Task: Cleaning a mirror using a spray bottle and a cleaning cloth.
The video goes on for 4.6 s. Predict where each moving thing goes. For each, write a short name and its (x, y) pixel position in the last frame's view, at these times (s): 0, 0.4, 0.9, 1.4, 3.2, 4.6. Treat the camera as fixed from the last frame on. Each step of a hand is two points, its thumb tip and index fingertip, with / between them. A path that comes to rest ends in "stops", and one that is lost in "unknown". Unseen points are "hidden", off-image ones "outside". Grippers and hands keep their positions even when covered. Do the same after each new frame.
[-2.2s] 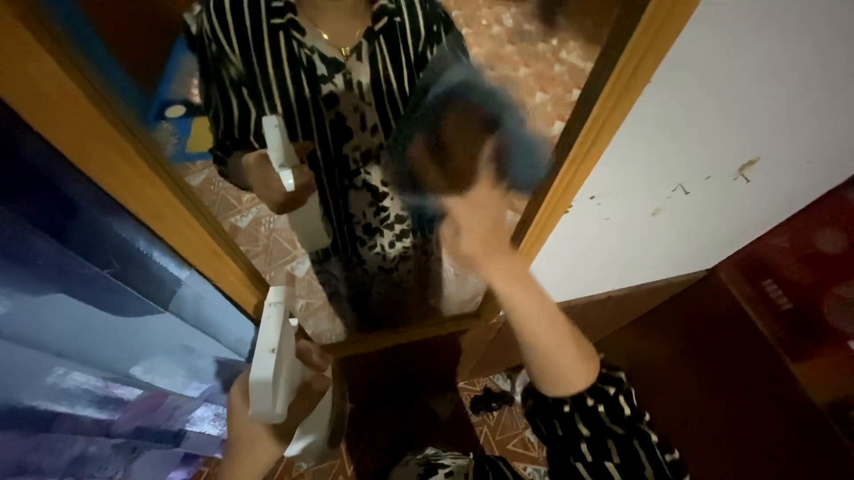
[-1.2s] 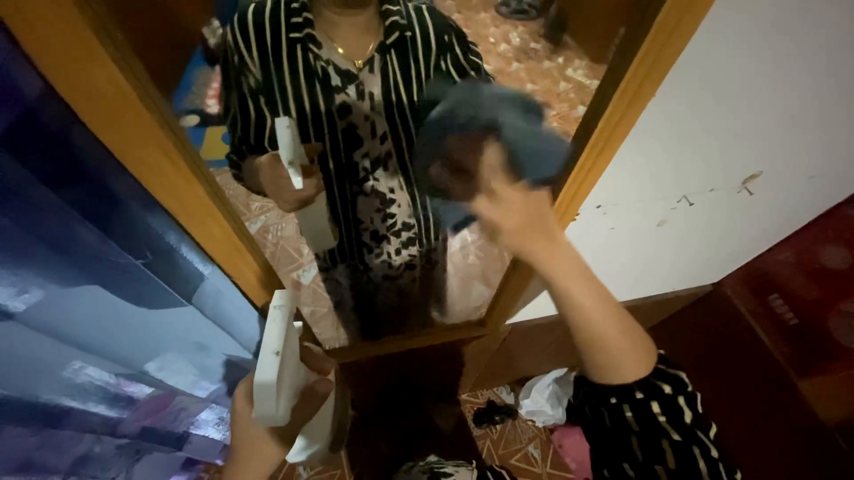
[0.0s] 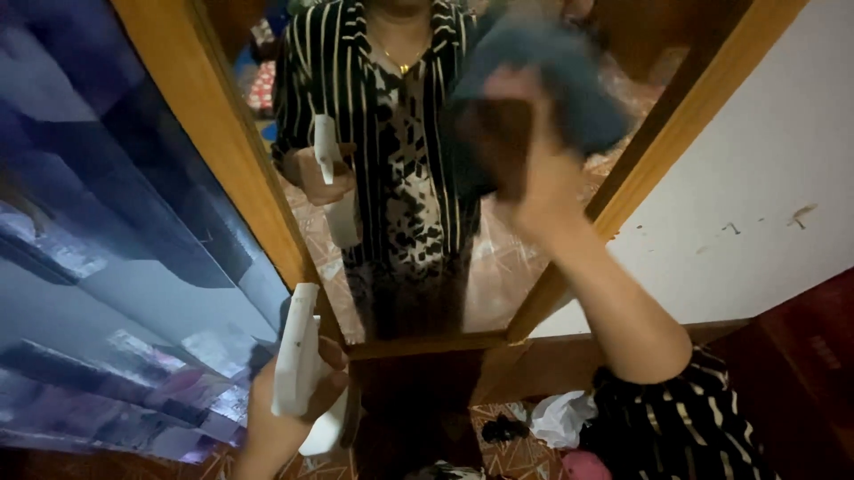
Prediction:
white spray bottle: (304, 372) (301, 369) (298, 369) (295, 369) (285, 363) (278, 370)
blue-gray cleaning cloth: (540, 104) (541, 117) (453, 192) (451, 182) outside outside
left hand: (345, 375)/(332, 347) (340, 375)/(322, 337) (337, 375)/(314, 327) (333, 376)/(312, 345) (317, 366)/(306, 342) (313, 372)/(303, 355)
right hand: (488, 159)/(483, 113) (515, 165)/(492, 132) (477, 216)/(430, 214) (454, 221)/(431, 187) (523, 4)/outside outside

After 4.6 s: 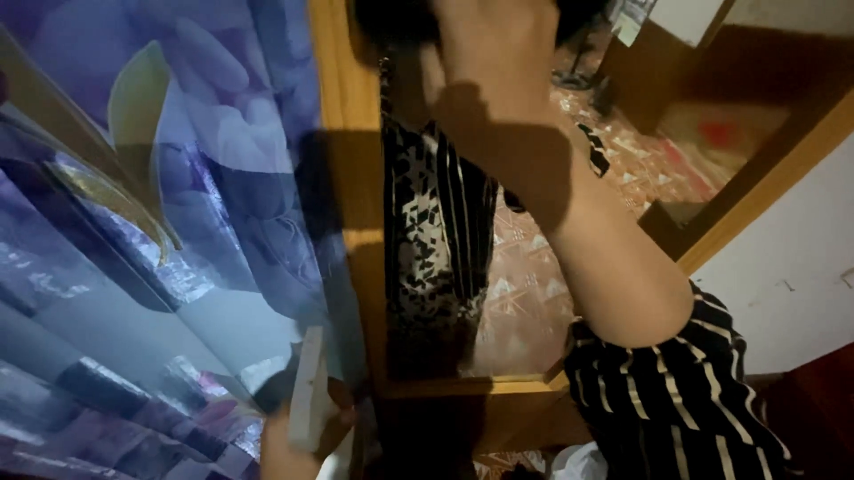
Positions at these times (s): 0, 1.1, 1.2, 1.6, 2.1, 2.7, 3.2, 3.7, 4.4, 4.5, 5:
white spray bottle: (314, 411) (342, 402) (337, 403) (340, 406) (346, 406) (342, 404) (345, 399) (355, 394) (358, 396) stops
blue-gray cleaning cloth: (467, 13) (516, 214) (524, 196) (571, 86) (461, 89) (440, 160) (492, 109) (479, 18) (596, 237) (558, 288) (607, 192)
left hand: (348, 415)/(338, 397) (378, 407)/(368, 389) (374, 409)/(364, 389) (376, 410)/(366, 395) (379, 409)/(370, 398) (378, 408)/(366, 392) (380, 403)/(372, 390) (359, 377)/(372, 373) (393, 406)/(383, 389) (394, 404)/(384, 393) (395, 409)/(385, 386)
right hand: (435, 49)/outside (524, 236)/(484, 214) (530, 240)/(480, 205) (585, 122)/(564, 86) (476, 90)/(442, 60) (443, 196)/(404, 179) (486, 167)/(488, 90) (514, 31)/(512, 18) (548, 260)/(584, 216) (544, 286)/(567, 271) (558, 227)/(578, 174)

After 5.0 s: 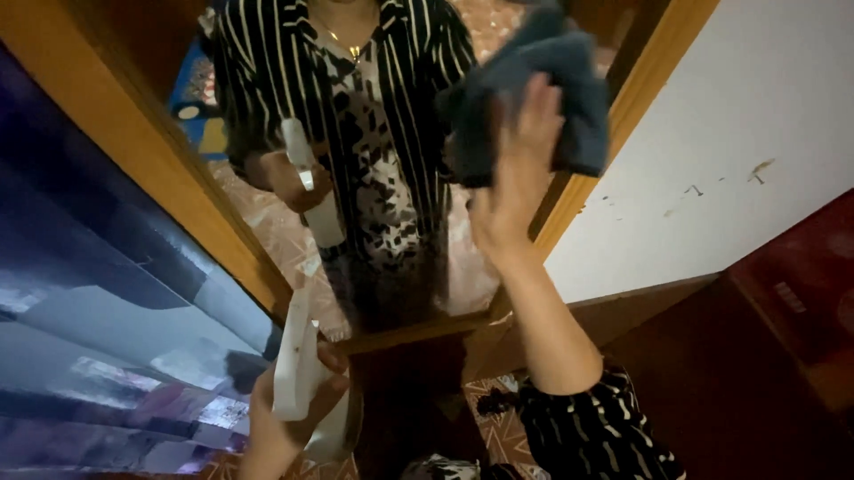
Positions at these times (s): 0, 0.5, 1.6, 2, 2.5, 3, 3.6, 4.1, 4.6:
white spray bottle: (304, 376) (297, 376) (290, 378) (287, 378) stops
blue-gray cleaning cloth: (540, 109) (478, 224) (437, 188) (483, 205) (438, 258) (465, 193) (493, 171) (463, 206) (411, 255)
left hand: (343, 380)/(329, 358) (335, 375)/(324, 360) (329, 379)/(314, 361) (329, 376)/(315, 366) (328, 377)/(314, 364) stops
right hand: (492, 160)/(504, 91) (468, 255)/(444, 227) (404, 225)/(397, 197) (465, 244)/(438, 215) (428, 297)/(388, 272) (444, 241)/(406, 209) (453, 212)/(438, 171) (447, 259)/(422, 221) (411, 287)/(377, 266)

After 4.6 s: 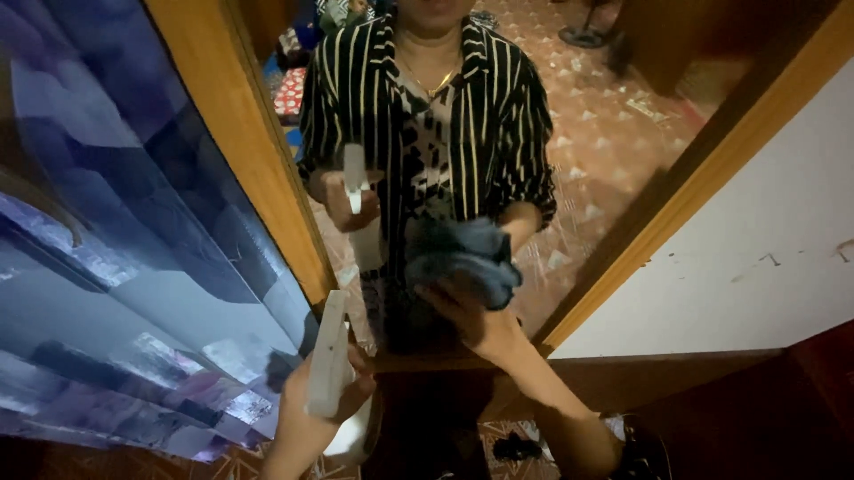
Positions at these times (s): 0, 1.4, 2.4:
white spray bottle: (334, 376) (315, 378) (307, 381)
blue-gray cleaning cloth: (464, 273) (447, 270) (527, 233)
left hand: (369, 381)/(357, 361) (356, 383)/(342, 362) (345, 386)/(335, 372)
right hand: (460, 305)/(432, 280) (443, 298)/(417, 281) (486, 278)/(476, 236)

